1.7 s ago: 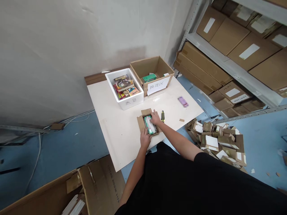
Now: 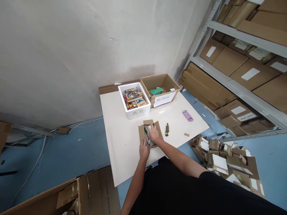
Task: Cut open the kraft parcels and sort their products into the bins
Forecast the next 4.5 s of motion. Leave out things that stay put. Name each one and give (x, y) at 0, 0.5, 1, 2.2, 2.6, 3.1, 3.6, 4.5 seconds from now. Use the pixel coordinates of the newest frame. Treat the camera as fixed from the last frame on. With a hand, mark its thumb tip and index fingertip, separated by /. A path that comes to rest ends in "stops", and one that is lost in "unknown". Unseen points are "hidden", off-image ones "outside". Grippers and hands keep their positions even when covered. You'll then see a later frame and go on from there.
kraft parcel with white paper filling: (150, 134) (141, 135) (135, 137) stops
green and white product box: (147, 131) (154, 120) (157, 125) (157, 123) (156, 124) (157, 126) (161, 125) (174, 124)
pink tumbler: hidden hidden hidden hidden hidden (156, 125) (162, 115) (168, 101)
left hand: (150, 147)/(151, 146) (140, 147)/(142, 147) (135, 149)/(135, 146) (156, 121)/(154, 120) (156, 123)/(155, 122) (157, 129)/(157, 120) unknown
right hand: (149, 133)/(146, 126) (156, 123)/(156, 114) (158, 130)/(158, 120) (158, 127)/(157, 121) (158, 126)/(156, 122) (157, 128)/(157, 123) (162, 111)/(164, 108) (170, 112)/(170, 94)

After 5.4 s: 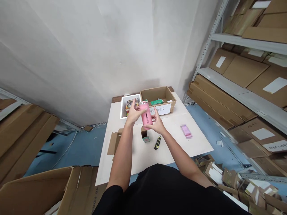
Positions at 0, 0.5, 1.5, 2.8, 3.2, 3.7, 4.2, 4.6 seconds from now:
green and white product box: (145, 136) (145, 136) (146, 139) (144, 135) (145, 137) (145, 137) (146, 137) (148, 116)
pink tumbler: (146, 115) (144, 114) (144, 129) (143, 133) hidden hidden hidden hidden
left hand: (147, 109)/(134, 97) (145, 108)/(131, 97) (145, 128)/(141, 120) (145, 134)/(144, 130) (144, 138)/(144, 134) (145, 138)/(145, 134) (144, 138)/(142, 133) (144, 116)/(142, 112)
right hand: (145, 125)/(154, 107) (142, 124)/(152, 107) (146, 142)/(147, 130) (144, 141)/(146, 131) (148, 138)/(147, 133) (148, 138)/(147, 134) (147, 137)/(149, 134) (148, 114)/(149, 113)

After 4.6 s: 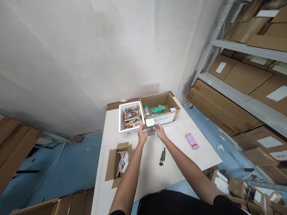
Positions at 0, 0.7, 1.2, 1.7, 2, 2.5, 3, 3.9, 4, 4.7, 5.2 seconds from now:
kraft parcel with white paper filling: (119, 164) (119, 164) (124, 162) (127, 161) (135, 159) (203, 158) outside hidden hidden hidden hidden
green and white product box: (151, 126) (149, 108) stops
left hand: (149, 129)/(146, 124) (134, 119)/(131, 111) (121, 170)/(121, 159) (123, 185)/(124, 180) (128, 178)/(129, 176) (188, 173)/(192, 173) outside (168, 187)/(167, 174) (148, 196)/(146, 181) outside outside
right hand: (153, 127)/(154, 126) (150, 120)/(150, 113) (136, 151)/(133, 144) (134, 184)/(130, 175) (140, 176)/(138, 174) (204, 184)/(202, 180) outside (186, 181)/(187, 166) (167, 185)/(167, 169) outside outside

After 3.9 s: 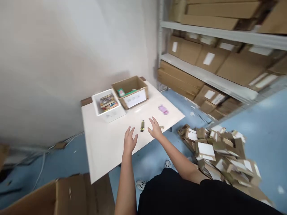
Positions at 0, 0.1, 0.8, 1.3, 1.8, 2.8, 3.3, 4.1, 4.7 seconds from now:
taped kraft parcel with white label: hidden hidden hidden hidden outside outside outside (53, 173) (128, 129)
left hand: (136, 135)/(135, 128) (122, 144)/(120, 136) outside outside outside outside outside (49, 192)/(47, 183) (118, 147)/(118, 140)
right hand: (149, 129)/(148, 119) (136, 134)/(134, 124) outside outside outside (76, 214)/(73, 214) outside (67, 178)/(59, 173) (134, 143)/(132, 134)

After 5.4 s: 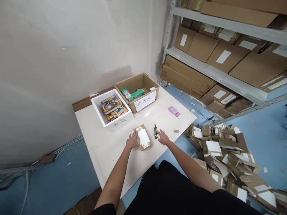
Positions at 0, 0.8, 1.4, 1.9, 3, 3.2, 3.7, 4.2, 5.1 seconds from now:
taped kraft parcel with white label: (143, 137) (148, 134) (147, 134) (149, 134) (142, 135) (142, 136) (143, 135) (144, 134) (146, 135)
black and yellow utility knife: (156, 131) (150, 119) (146, 131) (162, 137) (153, 127) (152, 127) (155, 130) (154, 130) (157, 129)
left hand: (140, 147)/(138, 131) (150, 142)/(140, 132) (151, 142)/(141, 131) (151, 141)/(143, 130) (147, 139)/(144, 134) (147, 139)/(144, 134) (147, 139)/(145, 134) (139, 138)/(137, 134) (147, 141)/(146, 132)
right hand: (159, 139)/(156, 131) (149, 122)/(148, 118) (149, 137)/(144, 131) (163, 139)/(160, 135) (154, 129)/(154, 129) (153, 129)/(153, 129) (156, 134)/(156, 132) (151, 133)/(154, 131) (153, 136)/(156, 129)

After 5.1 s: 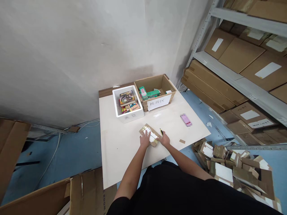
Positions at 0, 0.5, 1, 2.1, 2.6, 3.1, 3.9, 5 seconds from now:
taped kraft parcel with white label: (150, 135) (149, 135) (148, 135) (156, 134) (144, 137) (136, 141) (142, 140) (142, 138)
black and yellow utility knife: (162, 132) (162, 128) (159, 129) (163, 124) (157, 133) (144, 142) (139, 131) (155, 139)
left hand: (150, 141)/(150, 132) (152, 140)/(151, 134) (152, 139)/(151, 134) (154, 142)/(154, 135) (141, 142)/(138, 137) (128, 149)/(127, 142) (143, 146)/(138, 134) (144, 144)/(138, 134)
right hand: (157, 138)/(161, 132) (162, 129)/(161, 125) (161, 136)/(158, 130) (159, 126)/(163, 125) (155, 128)/(155, 132) (141, 137)/(141, 139) (139, 132)/(141, 132) (151, 141)/(155, 141)

